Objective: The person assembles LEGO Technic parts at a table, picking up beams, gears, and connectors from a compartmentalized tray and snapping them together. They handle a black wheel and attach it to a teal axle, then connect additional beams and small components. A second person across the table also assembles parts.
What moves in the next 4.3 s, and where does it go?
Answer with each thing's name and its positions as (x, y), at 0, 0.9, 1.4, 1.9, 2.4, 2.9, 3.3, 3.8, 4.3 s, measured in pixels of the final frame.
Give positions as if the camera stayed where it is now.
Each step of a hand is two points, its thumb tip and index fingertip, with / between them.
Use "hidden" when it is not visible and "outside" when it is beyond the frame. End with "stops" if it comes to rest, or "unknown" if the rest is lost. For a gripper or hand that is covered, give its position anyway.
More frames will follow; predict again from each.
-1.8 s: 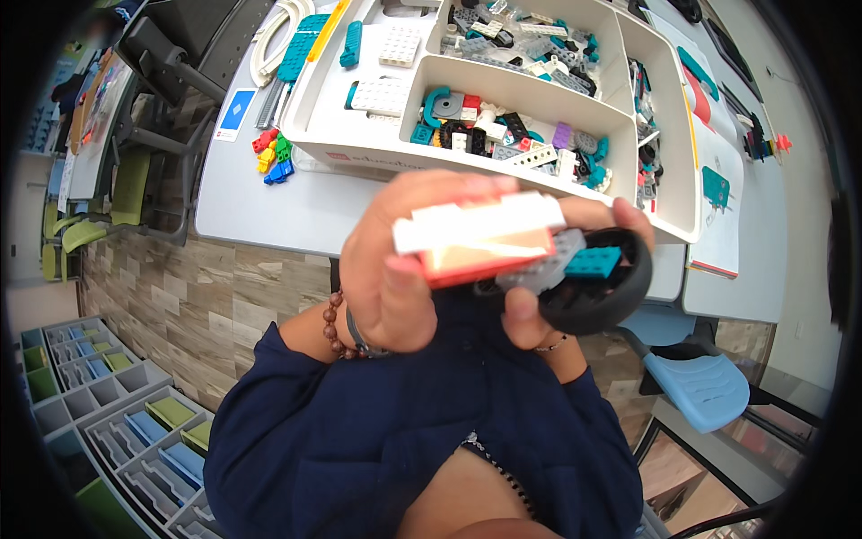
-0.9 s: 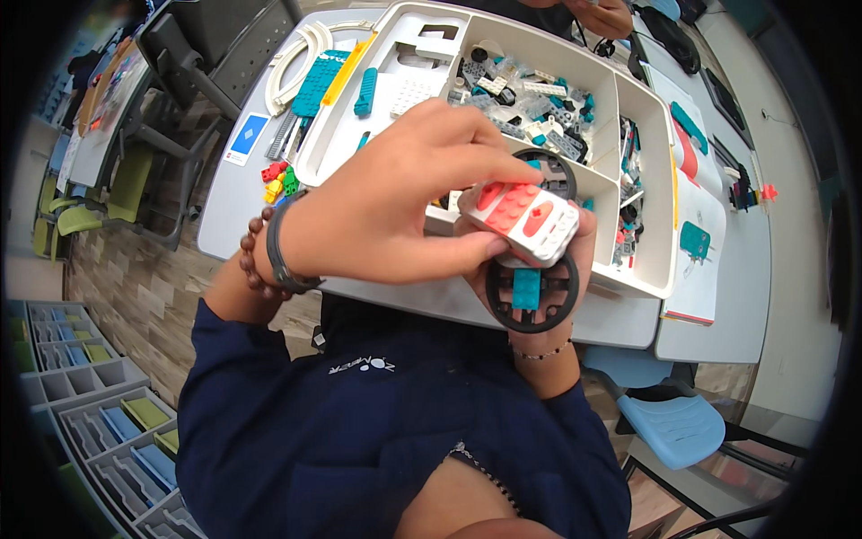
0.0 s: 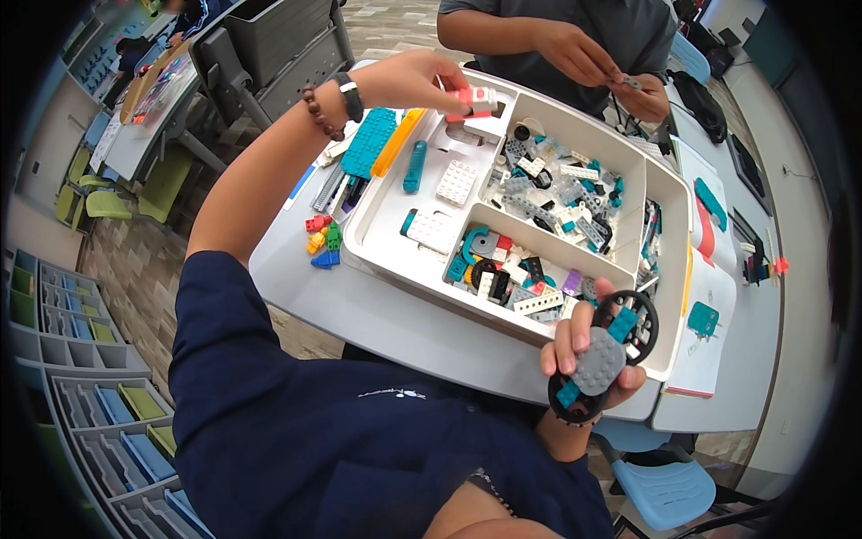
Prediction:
red and white LEGO module: (470, 102) (491, 104) stops
gray rounded LEGO plate: (597, 361) (593, 375) (588, 377) (610, 356) (569, 399) (559, 391) (613, 337) (585, 250) (560, 206)
long teal LEGO plate: (597, 358) (595, 369) (591, 372) (609, 351) (571, 389) (570, 384) (610, 336) (644, 358) (648, 356)
black LEGO wheel: (625, 326) (620, 343) (619, 345) (628, 315) (580, 355) (578, 352) (629, 289) (664, 325) (666, 325)
black LEGO wheel: (576, 393) (575, 401) (570, 401) (597, 384) (595, 421) (595, 425) (607, 379) (630, 394) (634, 390)
left hand: (462, 111)/(459, 94) (478, 109)/(487, 92) (479, 118)/(489, 99) (517, 221)/(557, 182) (566, 354)/(592, 333) (569, 340)/(571, 321) (589, 317)/(634, 267) (554, 250)/(551, 223) (542, 193)/(551, 164)
right hand: (633, 374)/(600, 272) (625, 399)/(598, 293) (619, 403)/(596, 292) (654, 363)/(589, 257) (598, 408)/(524, 348) (574, 418)/(533, 374) (642, 306)/(573, 273) (681, 347)/(628, 279) (683, 343)/(631, 276)

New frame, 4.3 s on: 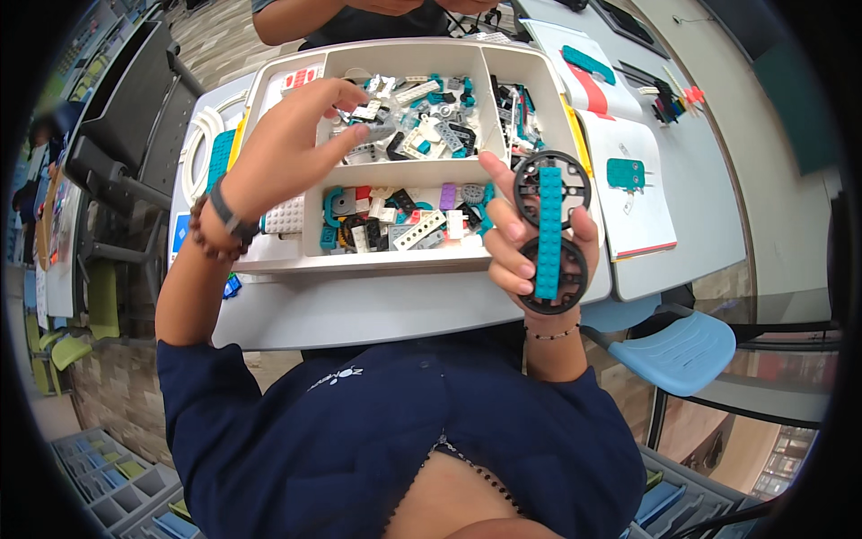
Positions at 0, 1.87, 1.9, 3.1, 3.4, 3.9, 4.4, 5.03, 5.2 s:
long teal LEGO plate: (548, 233) (390, 122) (388, 123) (430, 212) (433, 221) (420, 214) (601, 39) (662, 143) (662, 143)
black LEGO wheel: (552, 193) (325, 158) (323, 157) (365, 207) (363, 212) (352, 231) (334, 165) (357, 170) (352, 177)
black LEGO wheel: (551, 275) (525, 178) (528, 175) (500, 208) (504, 215) (501, 211) (640, 171) (682, 160) (683, 133)
left hand: (358, 130)/(357, 100) (340, 152)/(381, 127) (336, 146)/(379, 124) (384, 213)/(410, 199) (373, 229)/(406, 206) (353, 264)/(392, 231) (342, 163)/(357, 146) (372, 184)/(381, 158) (368, 194)/(381, 161)
right hand: (584, 203)/(487, 161) (513, 222)/(516, 113) (518, 220)/(517, 116) (463, 216)/(475, 208) (467, 229)/(476, 218) (464, 211)/(477, 205) (613, 63)/(608, 71) (681, 134)/(677, 142) (693, 112)/(676, 99)

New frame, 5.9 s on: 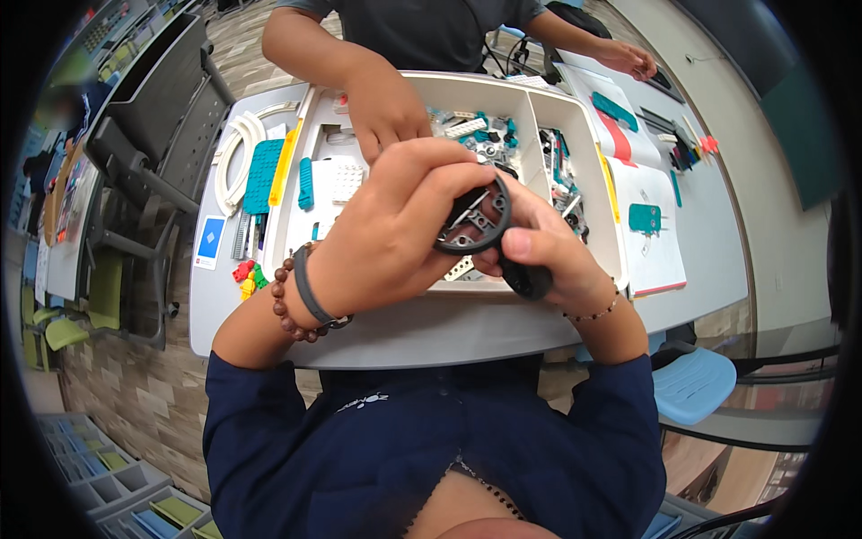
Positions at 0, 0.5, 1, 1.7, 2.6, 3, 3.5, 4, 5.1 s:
black LEGO wheel: (471, 213) (481, 193) (473, 209) (499, 205) (672, 160) (632, 198) (634, 208) (696, 168) (681, 222)
black LEGO wheel: (525, 274) (522, 271) (515, 267) (541, 262) (690, 213) (670, 225) (638, 243) (709, 219) hidden
left hand: (460, 233)/(489, 173) (451, 233)/(446, 170) (458, 222)/(432, 194) (483, 207)/(466, 190) (599, 228)/(591, 205) (598, 220)/(602, 189) (607, 228)/(605, 197) (595, 237)/(589, 214) (615, 243)/(612, 215)
right hand: (502, 229)/(453, 171) (481, 241)/(475, 153) (465, 245)/(457, 169) (490, 232)/(486, 164) (695, 188)/(653, 115) (635, 240)/(609, 148) (649, 254)/(609, 154) (714, 190)/(679, 126) (736, 267)/(658, 160)

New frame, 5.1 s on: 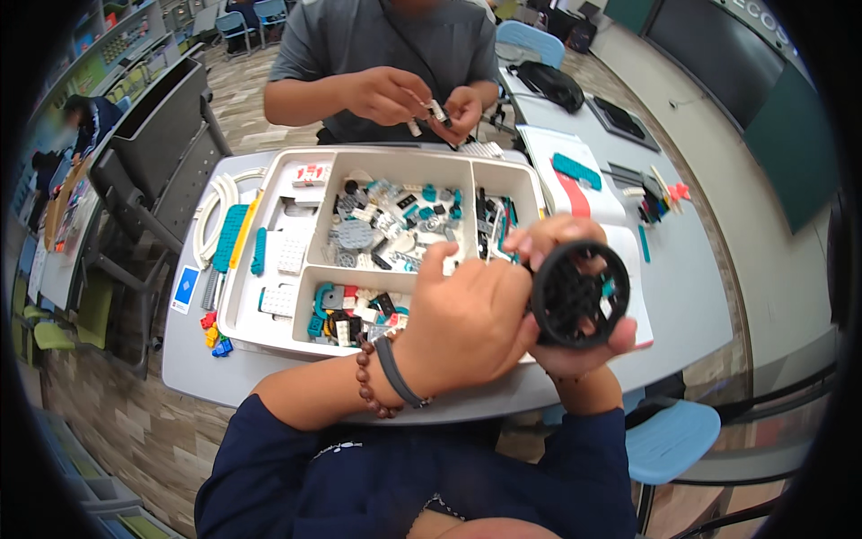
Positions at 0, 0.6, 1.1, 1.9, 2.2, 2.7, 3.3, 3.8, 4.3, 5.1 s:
black LEGO wheel: (580, 295) (573, 291) (560, 286) (552, 316) (544, 291) (541, 298) (558, 294) (594, 290) (677, 253) (646, 275)
black LEGO wheel: hidden (543, 338) (541, 337) (532, 343) (529, 346) (509, 325) (533, 324) (555, 325) (631, 286) (617, 302)
left hand: (526, 317)/(519, 289) (539, 320)/(529, 280) (525, 321)/(532, 276) (522, 343)/(529, 273) (511, 320)/(519, 264) (504, 315)/(517, 275) (534, 311)/(527, 275) (536, 309)/(529, 283) (506, 316)/(496, 309) (320, 189)/(322, 133)
right hand: (654, 339)/(559, 228) (652, 312)/(547, 237) (628, 305)/(533, 229) (622, 339)/(513, 245) (586, 318)/(522, 228) (526, 370)/(542, 234) (594, 347)/(562, 226) (641, 332)/(582, 236) (716, 279)/(654, 206) (683, 278)/(629, 246)

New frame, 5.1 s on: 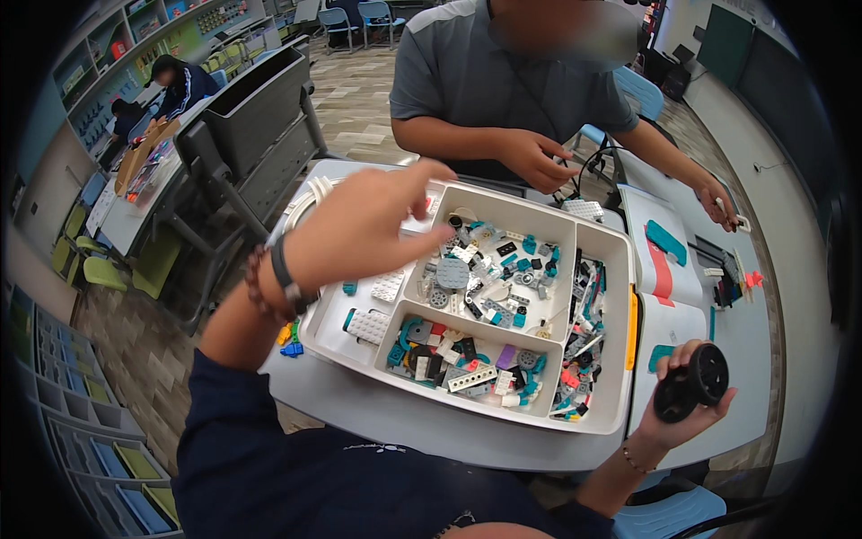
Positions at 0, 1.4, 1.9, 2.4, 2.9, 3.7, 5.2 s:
black LEGO wheel: (708, 375) (688, 359) (686, 361) (685, 364) (680, 360) (675, 351) hidden
black LEGO wheel: (677, 395) (663, 382) (662, 386) (659, 391) (656, 392) (653, 383) hidden
left hand: (439, 237)/(448, 178) (435, 48)/(419, 16) (455, 55)/(437, 18) (435, 53)/(419, 23) (435, 75)/(425, 43) (477, 154)/(491, 138) (455, 67)/(450, 32)
right hand: (738, 384)/(702, 345) (715, 362)/(679, 340) (714, 364)/(679, 338) (711, 367)/(677, 337) (710, 365)/(676, 341) (703, 354)/(668, 334) unknown

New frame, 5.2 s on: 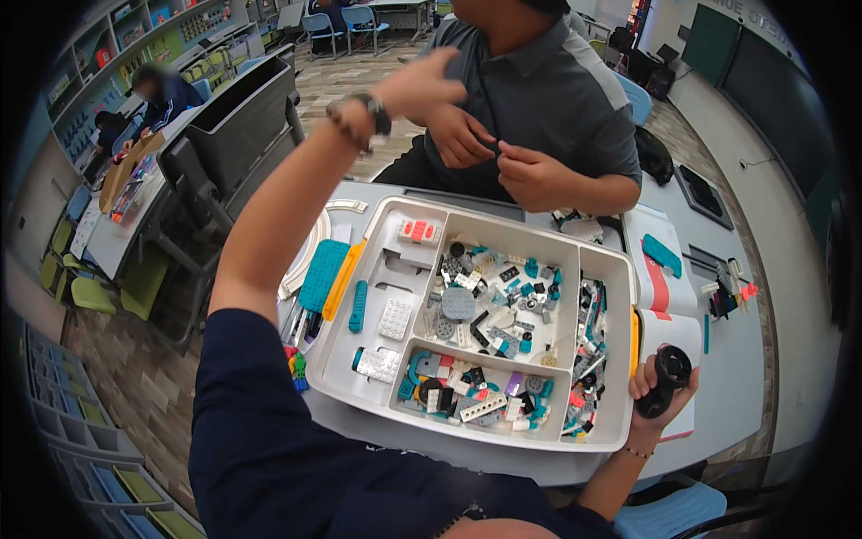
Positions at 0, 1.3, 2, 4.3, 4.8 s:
black LEGO wheel: hidden (541, 512) (520, 507) hidden hidden
black LEGO wheel: hidden (503, 518) (486, 519) (566, 502) (566, 472)
left hand: (459, 88)/(452, 48) (499, 505)/(493, 485) (483, 505)/(473, 481) (556, 513)/(559, 494) (548, 475)/(549, 458)

